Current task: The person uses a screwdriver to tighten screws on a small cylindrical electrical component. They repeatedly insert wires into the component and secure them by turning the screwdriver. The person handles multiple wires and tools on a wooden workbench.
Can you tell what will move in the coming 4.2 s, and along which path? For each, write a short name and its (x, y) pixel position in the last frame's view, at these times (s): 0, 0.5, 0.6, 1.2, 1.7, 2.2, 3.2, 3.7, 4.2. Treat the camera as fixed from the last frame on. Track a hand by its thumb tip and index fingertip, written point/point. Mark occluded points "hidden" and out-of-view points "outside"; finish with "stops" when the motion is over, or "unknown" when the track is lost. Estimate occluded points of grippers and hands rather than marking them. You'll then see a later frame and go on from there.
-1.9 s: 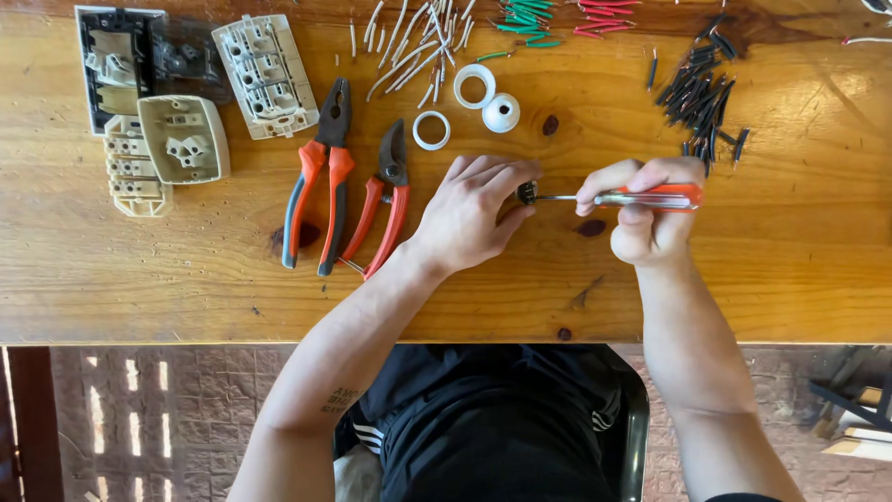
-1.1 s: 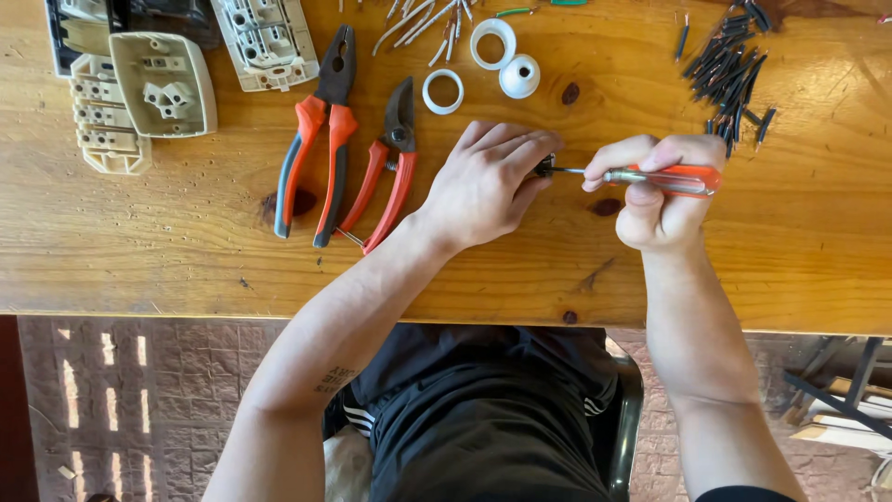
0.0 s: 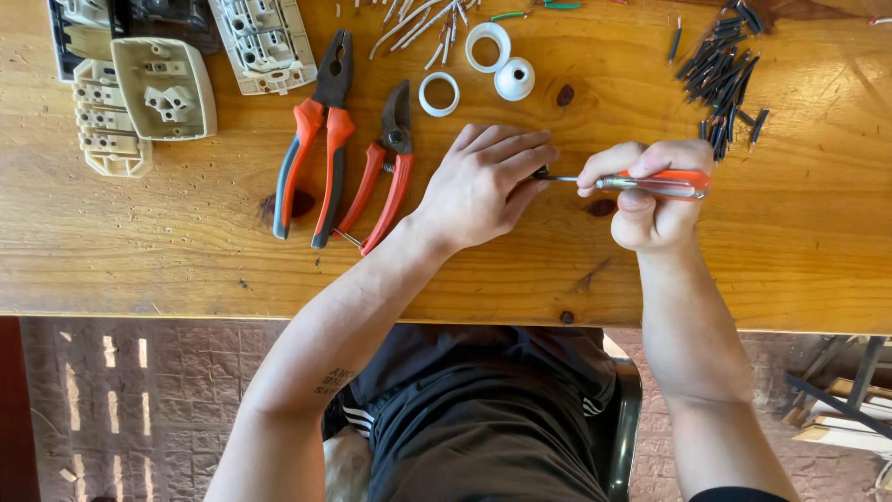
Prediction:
orange-handled screwdriver: (627, 183) (657, 169) (700, 163) (646, 203) (631, 195) (627, 197) (616, 204) stops
right hand: (640, 202)/(638, 173) (690, 195)/(679, 158) (746, 194)/(723, 151) (646, 214)/(658, 192) (628, 201)/(637, 184) (624, 208)/(636, 186) (616, 216)/(628, 188) (617, 206)/(620, 201) (609, 211)/(624, 185)

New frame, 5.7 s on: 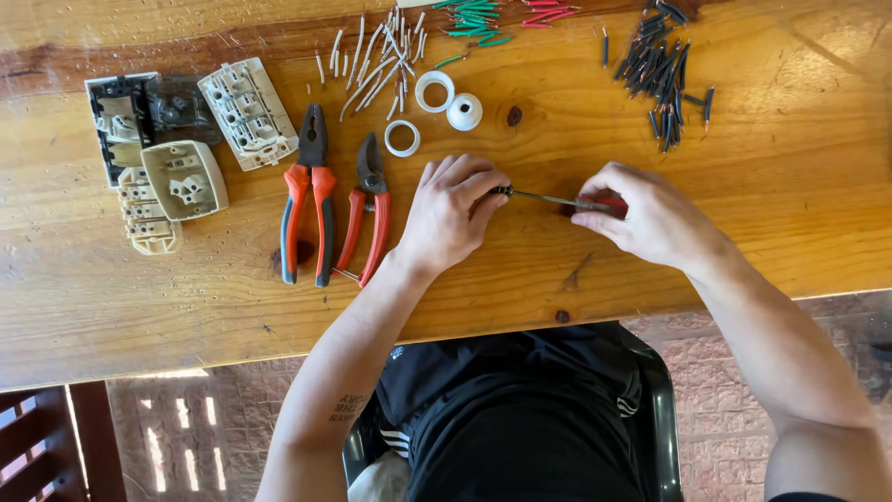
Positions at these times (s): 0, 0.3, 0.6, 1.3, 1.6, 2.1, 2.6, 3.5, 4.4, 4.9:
small dark cylindrical lamp socket core: (499, 190) (500, 188) (499, 189) (510, 156) (508, 156) (504, 153) (504, 157) (511, 162) stops
left hand: (504, 196)/(504, 185) (504, 194)/(504, 183) (498, 190)/(505, 179) (497, 160)/(506, 143) (498, 176)/(498, 163) (494, 165)/(498, 172) (493, 170)/(493, 176) (495, 173)/(500, 186) stops
right hand: (579, 220)/(583, 193) (579, 220)/(583, 193) (584, 232)/(583, 196) (500, 174)/(501, 131) (495, 176)/(518, 148) (492, 166)/(515, 149) (494, 166)/(516, 155) (509, 159)/(527, 163) (502, 173)/(530, 165) (504, 166)/(527, 159)

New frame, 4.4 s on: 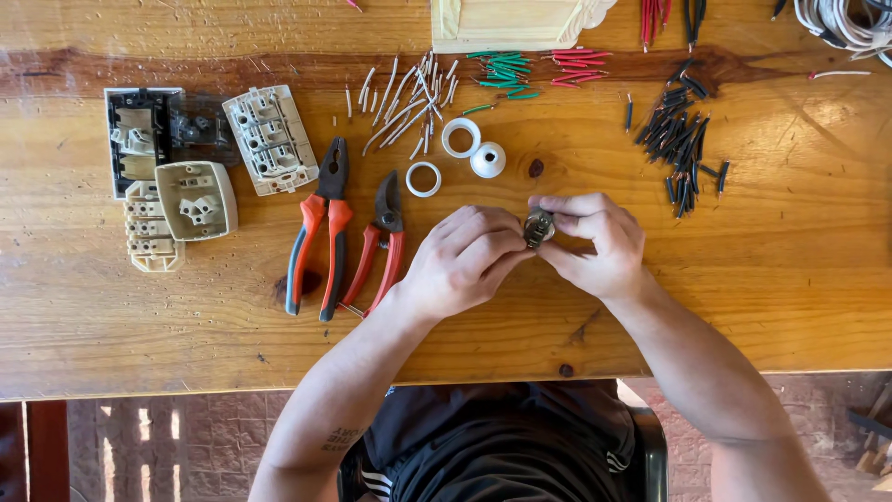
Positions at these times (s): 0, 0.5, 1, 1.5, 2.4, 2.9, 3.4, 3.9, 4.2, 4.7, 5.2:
orange-handled screwdriver: hidden hidden hidden hidden (579, 257) (588, 254) (595, 251) (578, 223) stops
small dark cylindrical lamp socket core: (538, 227) (538, 224) (532, 224) (540, 232) (541, 240) (523, 235) (504, 218) stops
left hand: (527, 240)/(524, 243) (523, 235)/(528, 240) (520, 233)/(522, 242) (527, 243)/(529, 250) (524, 255)/(535, 216) (521, 250)/(535, 223) (496, 226)/(505, 221) stops
right hand: (525, 229)/(555, 224) (527, 222)/(552, 219) (527, 222)/(546, 220) (537, 231)/(556, 230) (532, 257)/(551, 226) (527, 254)/(541, 212) (593, 260)/(587, 242) (576, 235)/(572, 215) (575, 232)/(570, 214) (581, 237)/(575, 217) (580, 238)/(576, 209)

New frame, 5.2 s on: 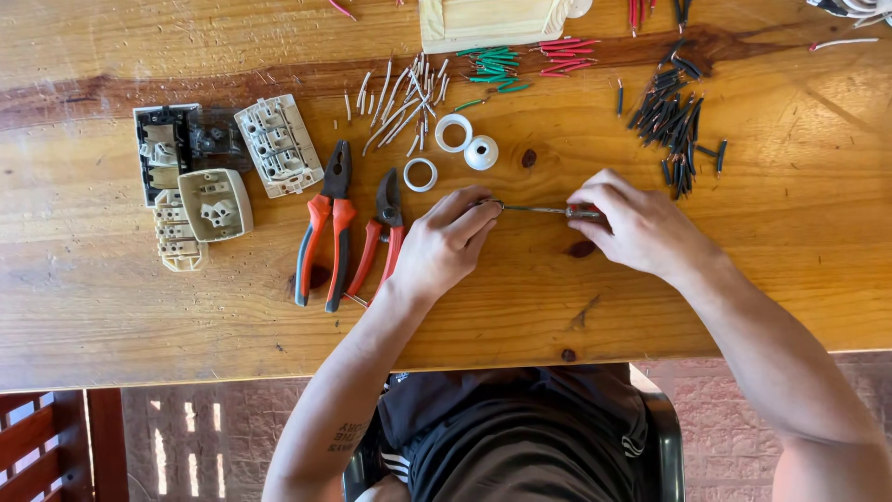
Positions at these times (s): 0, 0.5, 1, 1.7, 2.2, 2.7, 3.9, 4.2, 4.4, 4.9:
left hand: (491, 216)/(501, 209) (491, 215)/(499, 211) (489, 215)/(499, 211) (491, 215)/(499, 207) (493, 216)/(501, 209) (490, 220)/(485, 196) (497, 217)/(495, 202) stops
right hand: (576, 224)/(570, 196) (571, 219)/(566, 191) (564, 214)/(564, 193) (572, 217)/(571, 196) (577, 219)/(577, 195) (588, 226)/(586, 200) (571, 233)/(572, 207) (570, 230)/(573, 205) (570, 220)/(571, 212) (570, 227)/(570, 228)

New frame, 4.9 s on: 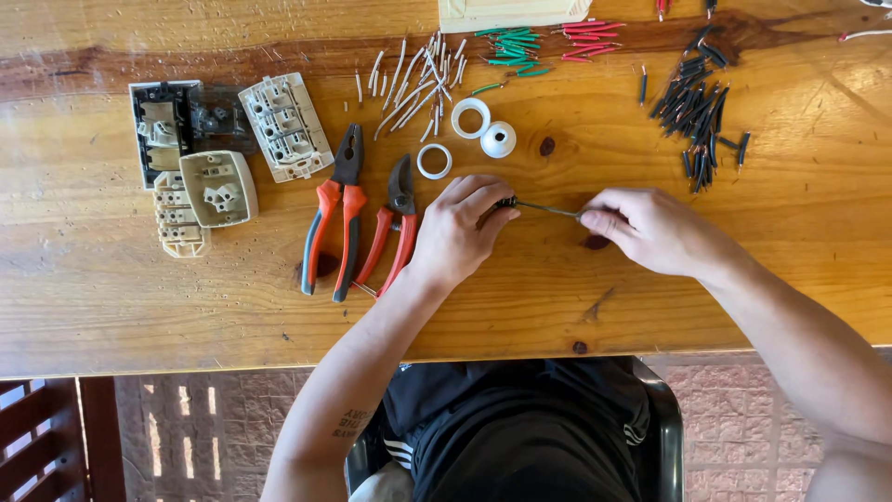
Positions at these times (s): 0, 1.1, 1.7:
right hand: (587, 218)/(585, 218) (581, 209)/(576, 197) (573, 217)/(569, 207)

